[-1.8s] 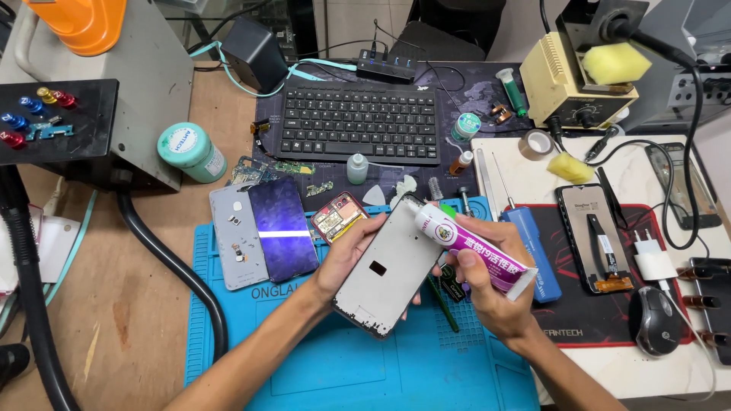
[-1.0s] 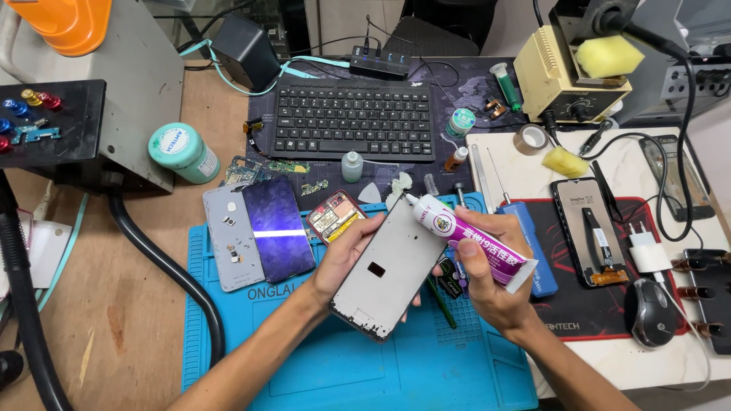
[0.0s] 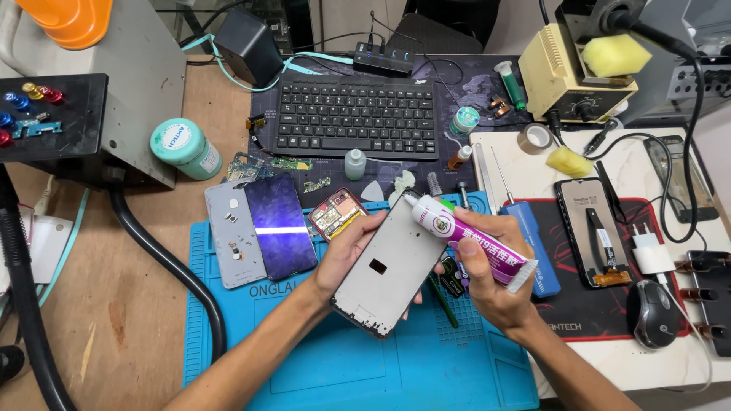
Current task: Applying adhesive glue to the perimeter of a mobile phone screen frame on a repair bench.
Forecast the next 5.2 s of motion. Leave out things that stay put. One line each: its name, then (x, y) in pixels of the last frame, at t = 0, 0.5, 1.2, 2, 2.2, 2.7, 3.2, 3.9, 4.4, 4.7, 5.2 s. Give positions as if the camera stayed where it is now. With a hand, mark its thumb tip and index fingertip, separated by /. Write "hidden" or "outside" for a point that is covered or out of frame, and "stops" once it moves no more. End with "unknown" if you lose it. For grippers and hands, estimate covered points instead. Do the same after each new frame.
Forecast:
gray phone screen frame: (389, 265) (389, 263) (401, 247) (405, 249) (407, 250) (409, 250) (406, 248) stops
purple and white glue tube: (475, 242) (474, 241) (428, 300) (424, 306) (426, 305) (426, 305) (426, 306) (432, 305) stops
left hand: (383, 212)/(434, 243) (387, 212)/(432, 241) (401, 202)/(419, 225) (409, 206)/(432, 232) (412, 207)/(439, 236) (411, 205)/(445, 234) (403, 202)/(443, 226) (400, 201)/(422, 221) (398, 198)/(443, 212) stops
right hand: (468, 241)/(463, 218) (466, 241)/(460, 217) (420, 311)/(411, 280) (417, 317)/(405, 284) (419, 316)/(409, 284) (418, 317)/(408, 283) (417, 318)/(406, 284) (424, 319)/(414, 284) (425, 320)/(416, 287) (427, 320)/(418, 287) (429, 315)/(421, 284)

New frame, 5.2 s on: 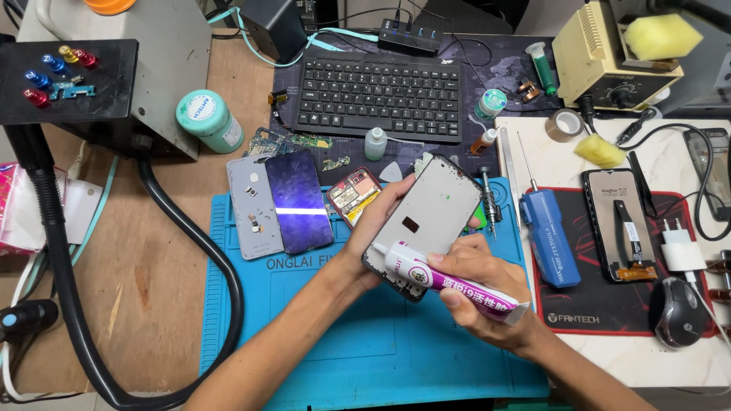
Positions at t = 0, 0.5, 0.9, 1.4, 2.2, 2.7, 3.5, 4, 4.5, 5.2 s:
gray phone screen frame: (423, 225) (422, 226) (421, 226) (421, 226) (420, 226) (421, 226) (415, 256) stops
purple and white glue tube: (452, 283) (453, 287) (455, 280) (455, 282) (456, 279) (454, 282) (515, 235) (511, 235) (505, 238) (504, 231)
left hand: (416, 176)/(467, 197) (416, 176)/(468, 198) (416, 175)/(469, 201) (414, 176)/(468, 201) (414, 176)/(469, 202) (414, 176)/(469, 201) (410, 202)/(465, 222) (409, 205)/(460, 230) (407, 205)/(459, 231) (410, 193)/(463, 233)
right hand: (444, 294)/(437, 263) (443, 297)/(437, 266) (444, 289)/(439, 260) (443, 291)/(438, 262) (446, 289)/(442, 258) (444, 290)/(438, 260) (504, 237)/(508, 209) (502, 238)/(505, 212) (495, 244)/(498, 216) (497, 233)/(490, 210)

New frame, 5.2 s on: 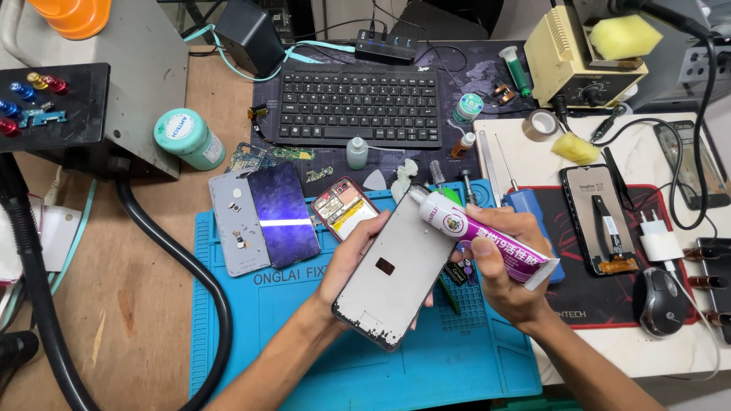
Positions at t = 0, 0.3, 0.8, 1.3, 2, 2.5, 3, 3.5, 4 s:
purple and white glue tube: (485, 237) (483, 239) (481, 242) (481, 239) (475, 245) (473, 248) (475, 246) (473, 249) (467, 256)
left hand: (391, 205)/(445, 241) (398, 213)/(438, 237) (397, 211)/(437, 235) (398, 210)/(435, 232) (398, 209)/(437, 230) (396, 213)/(434, 232) stops
right hand: (478, 240)/(471, 217) (477, 241)/(469, 218) (475, 245)/(469, 224) (476, 242)/(469, 220) (468, 246)/(461, 224) (467, 253)/(460, 230) (468, 249)/(462, 227) (465, 255)/(458, 229) (457, 263)/(453, 240)

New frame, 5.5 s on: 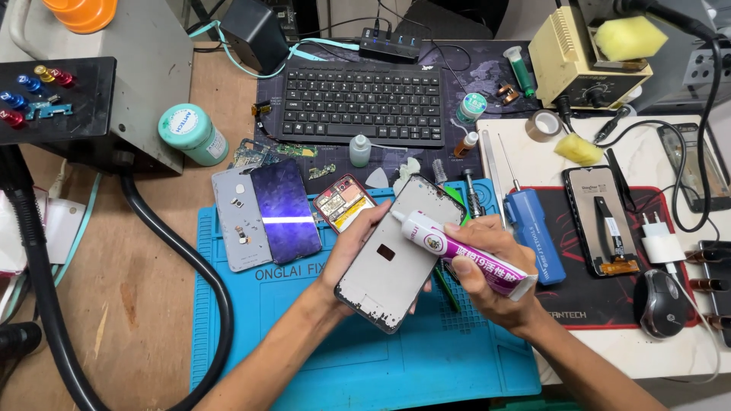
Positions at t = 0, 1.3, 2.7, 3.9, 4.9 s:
purple and white glue tube: (466, 252) (442, 290) (441, 284) (447, 272) (454, 263)
left hand: (392, 203)/(427, 226) (388, 189)/(445, 209) (388, 194)/(433, 213) (388, 193)/(436, 218) (399, 191)/(434, 220)
right hand: (456, 261)/(451, 237) (434, 302)/(424, 268) (433, 294)/(424, 261) (437, 284)/(430, 253) (445, 270)/(437, 242)

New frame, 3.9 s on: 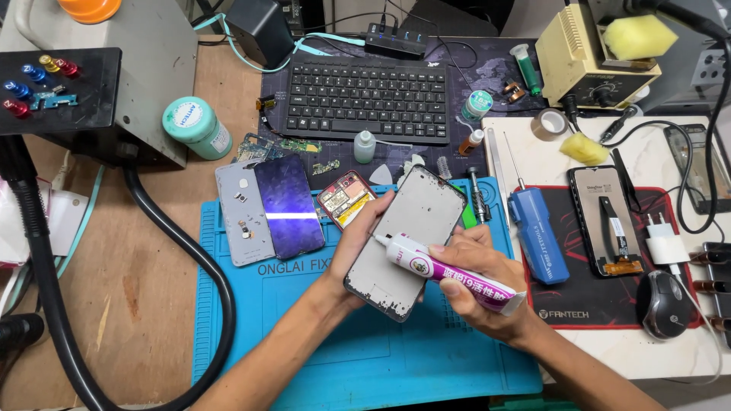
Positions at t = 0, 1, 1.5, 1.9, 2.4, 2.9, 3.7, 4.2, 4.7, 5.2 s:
purple and white glue tube: (453, 273) (460, 264) (469, 248) (470, 248) (460, 257) (460, 254) (456, 244) (455, 250) (453, 260) (454, 261)
right hand: (443, 285)/(437, 253) (452, 270)/(444, 242) (461, 255)/(454, 230) (461, 253)/(455, 230) (447, 262)/(442, 236) (450, 260)/(444, 233) (448, 254)/(442, 227) (446, 257)/(440, 230) (441, 265)/(435, 240) (443, 265)/(436, 238)

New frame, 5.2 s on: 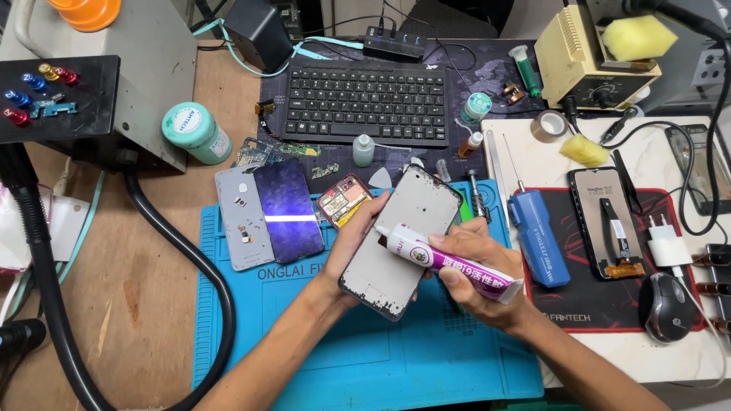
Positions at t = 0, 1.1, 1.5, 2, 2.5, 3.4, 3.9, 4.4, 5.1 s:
gray phone screen frame: (401, 242) (390, 218) (434, 222) (425, 210) (429, 232) (429, 232) (429, 233) (430, 236) (432, 239)
purple and white glue tube: (452, 264) (483, 225) (508, 191) (534, 199) (461, 258) (452, 260) (451, 258) (449, 250) (450, 249)
left hand: (397, 194)/(428, 224) (312, 213)/(369, 174) (335, 222)/(375, 196) (344, 201)/(371, 170) (369, 211)/(403, 193) (371, 212)/(405, 196) (369, 211)/(404, 193) (369, 213)/(401, 194) (369, 215)/(397, 193)
right hand: (441, 268)/(433, 241) (499, 239)/(479, 199) (525, 198)/(501, 165) (538, 220)/(529, 172) (459, 272)/(436, 239) (450, 274)/(426, 241) (449, 270)/(427, 238) (449, 263)/(428, 235) (448, 260)/(431, 232)

